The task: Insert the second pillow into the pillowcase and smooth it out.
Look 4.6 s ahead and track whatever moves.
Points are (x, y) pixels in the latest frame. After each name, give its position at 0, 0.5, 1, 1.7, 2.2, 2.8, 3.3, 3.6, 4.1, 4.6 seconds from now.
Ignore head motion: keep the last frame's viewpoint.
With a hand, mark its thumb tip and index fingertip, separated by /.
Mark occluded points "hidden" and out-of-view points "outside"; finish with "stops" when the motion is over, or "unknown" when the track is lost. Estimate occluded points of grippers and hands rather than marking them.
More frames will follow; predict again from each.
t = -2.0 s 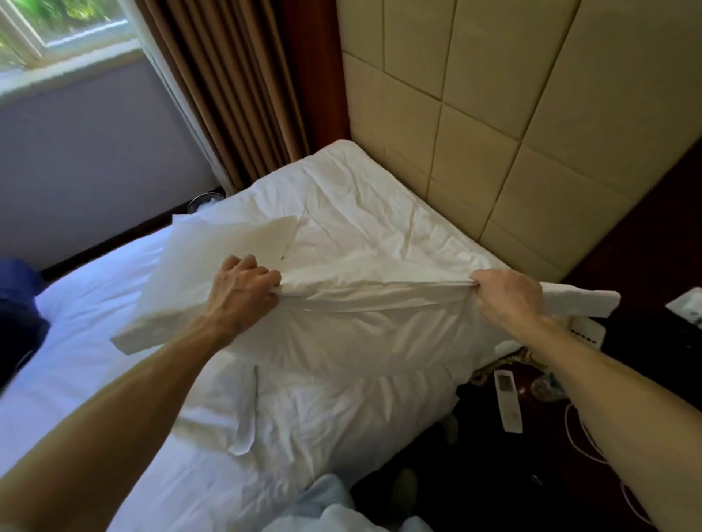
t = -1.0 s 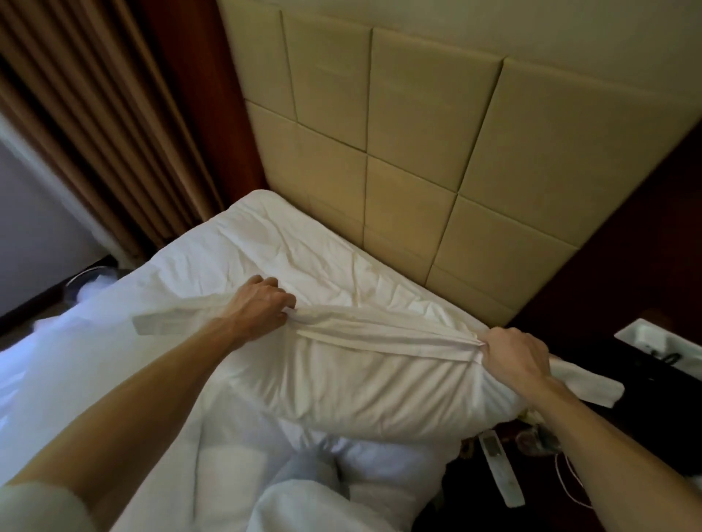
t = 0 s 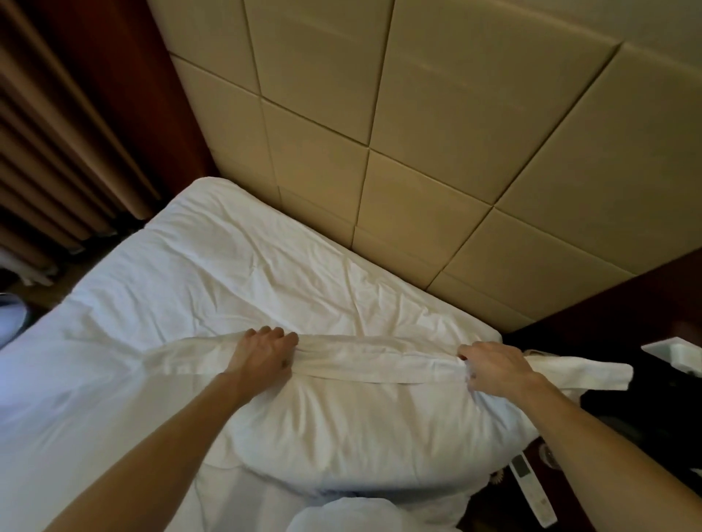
white pillow: (378, 411) (413, 424) (484, 454) (571, 296) (507, 278) (499, 289) (507, 292) (508, 286) (499, 290) (517, 289)
left hand: (279, 365)/(282, 356) (292, 379)/(295, 368) (274, 432)/(302, 404) (399, 208)/(434, 192) (399, 210)/(423, 201) (464, 261)/(480, 237) (527, 361)/(560, 352) (519, 336)/(582, 328) (521, 339)/(555, 323) (528, 339)/(568, 314)
right hand: (470, 375)/(462, 360) (487, 373)/(477, 367) (531, 379)/(536, 379) (655, 293)/(657, 289) (595, 286)/(592, 283) (598, 322)/(608, 305) outside/(699, 351) (675, 362)/(667, 345) (638, 333)/(619, 320) (693, 318)/(676, 310)

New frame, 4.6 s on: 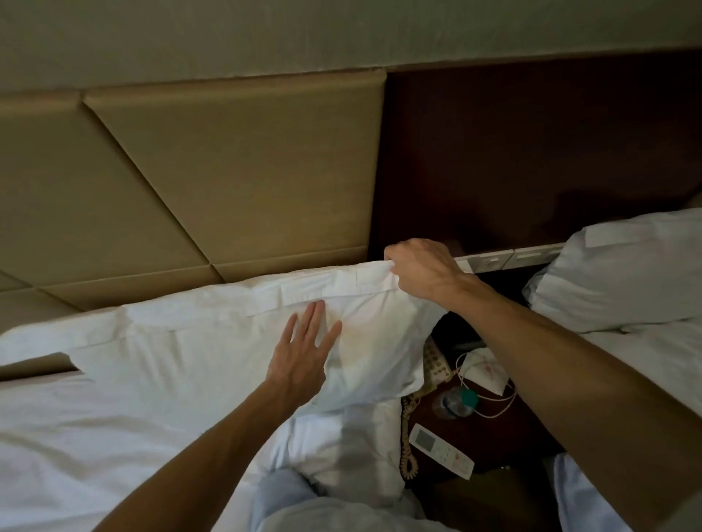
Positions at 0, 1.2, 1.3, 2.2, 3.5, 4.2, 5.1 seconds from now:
white pillow: (252, 351) (258, 362) (253, 365) (245, 362) (278, 276) stops
left hand: (324, 363)/(338, 318) (186, 390)/(170, 378) (164, 395)/(137, 395) (175, 348)/(135, 358) outside outside outside
right hand: (409, 266)/(396, 268) (246, 304)/(241, 305) (224, 308)/(220, 312) (164, 301)/(165, 300) outside/(221, 524) outside outside

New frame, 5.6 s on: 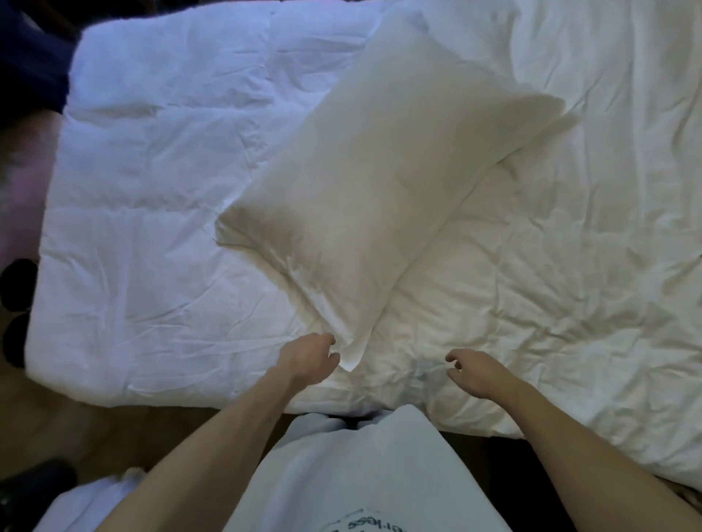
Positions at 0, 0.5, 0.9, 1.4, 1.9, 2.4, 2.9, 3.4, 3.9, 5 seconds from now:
white pillow: (373, 181) (381, 173) (382, 180) (379, 159) (354, 139) (299, 206) (320, 253) (352, 276) (335, 256) (397, 288)
left hand: (337, 349)/(332, 336) (348, 251)/(315, 262) (299, 197)/(262, 187) (302, 157)/(299, 163) (291, 80)/(288, 92) (251, 264)/(255, 270) (232, 293)/(220, 247) (277, 337)/(260, 308) (199, 245)/(172, 252) (185, 258)/(196, 250)
right hand: (449, 367)/(448, 356) (457, 338)/(454, 332) (423, 265)/(421, 247) (399, 216)/(392, 202) (354, 125)/(356, 85) (321, 203)/(301, 135) (326, 252)/(319, 191) (375, 265)/(368, 266) (375, 193)/(398, 200) (326, 286)/(365, 282)

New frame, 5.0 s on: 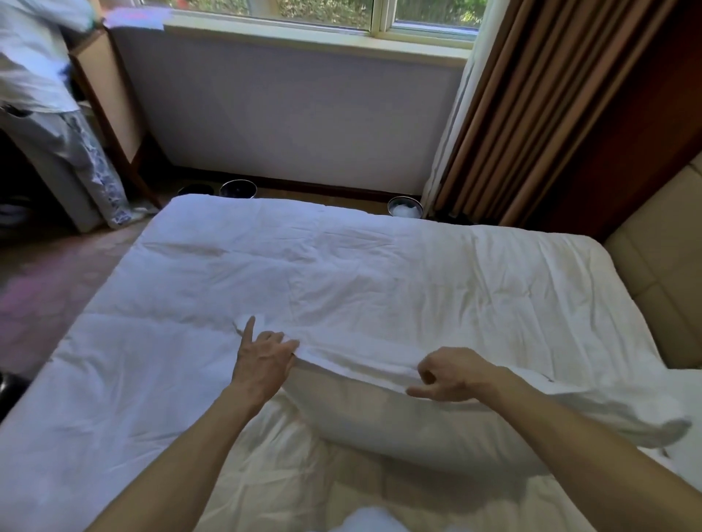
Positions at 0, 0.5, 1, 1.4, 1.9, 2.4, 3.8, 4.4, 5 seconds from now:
white pillow: (439, 406) (430, 434) (452, 426) (447, 419) (432, 397) (429, 394) (409, 398) (427, 398) (459, 421)
left hand: (280, 360)/(288, 355) (273, 362)/(288, 363) (291, 339)/(306, 336) (282, 348)/(296, 350) (241, 359)/(241, 347) (300, 353)/(302, 343) (340, 381)/(345, 372) (355, 357)/(357, 353) (470, 400)/(475, 399)
right hand: (410, 386)/(438, 385) (352, 386)/(354, 372) (376, 394)/(371, 368) (406, 401)/(392, 386) (411, 374)/(400, 365) (412, 373)/(399, 365) (469, 424)/(460, 403) (469, 381)/(473, 374) (571, 406)/(580, 396)

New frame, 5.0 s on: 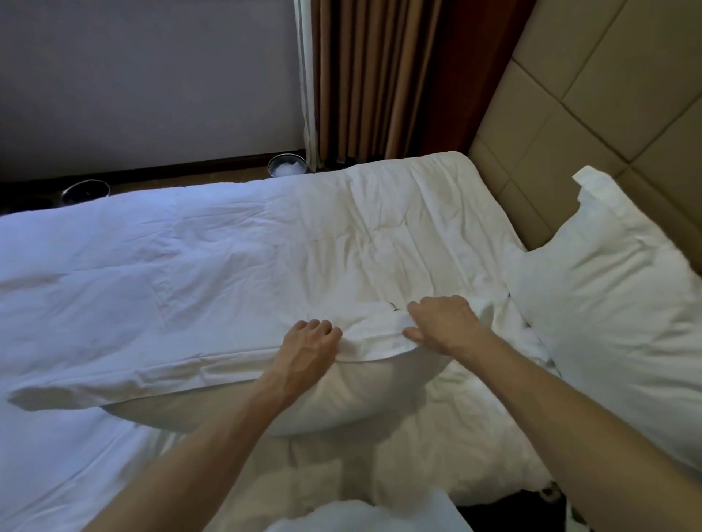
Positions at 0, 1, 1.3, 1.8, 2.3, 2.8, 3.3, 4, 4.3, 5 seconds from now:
white pillow: (307, 378) (313, 372) (317, 366) (316, 356) (307, 365) (300, 375) (276, 383) (277, 391) (297, 399) (313, 374)
left hand: (322, 352)/(323, 350) (430, 324)/(405, 305) (449, 330)/(418, 311) (429, 314)/(430, 306) (387, 318)/(384, 301) (303, 347)/(301, 346) (195, 382)/(197, 374) (186, 405)/(195, 402) (195, 419)/(206, 418) (192, 345)/(202, 350)
right hand: (402, 327)/(414, 313) (506, 314)/(499, 314) (528, 316)/(512, 318) (515, 304)/(510, 298) (485, 317)/(479, 323) (383, 340)/(372, 337) (330, 363)/(323, 358) (340, 380)/(326, 379) (352, 398)/(340, 395) (370, 332)/(354, 330)

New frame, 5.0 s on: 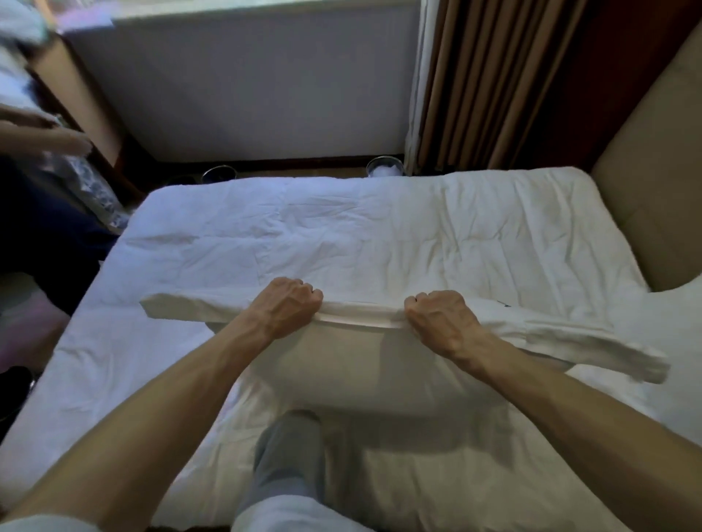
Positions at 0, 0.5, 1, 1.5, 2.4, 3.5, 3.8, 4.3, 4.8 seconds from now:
white pillow: (384, 356) (416, 288) (400, 267) (423, 225) (560, 239) (535, 204) (532, 205) (548, 219) (630, 187)
left hand: (288, 306)/(295, 311) (376, 229)/(378, 230) (359, 232)/(364, 226) (398, 176)/(395, 172) (493, 190)/(496, 186) (498, 168)/(506, 166) (497, 173)/(503, 171) (503, 172)/(508, 172) (615, 108)/(623, 106)
right hand: (446, 332)/(431, 326) (466, 266)/(466, 263) (463, 266)/(460, 260) (493, 210)/(501, 206) (602, 231)/(607, 232) (603, 207)/(610, 205) (603, 203)/(608, 202) (622, 214)/(626, 210) outside

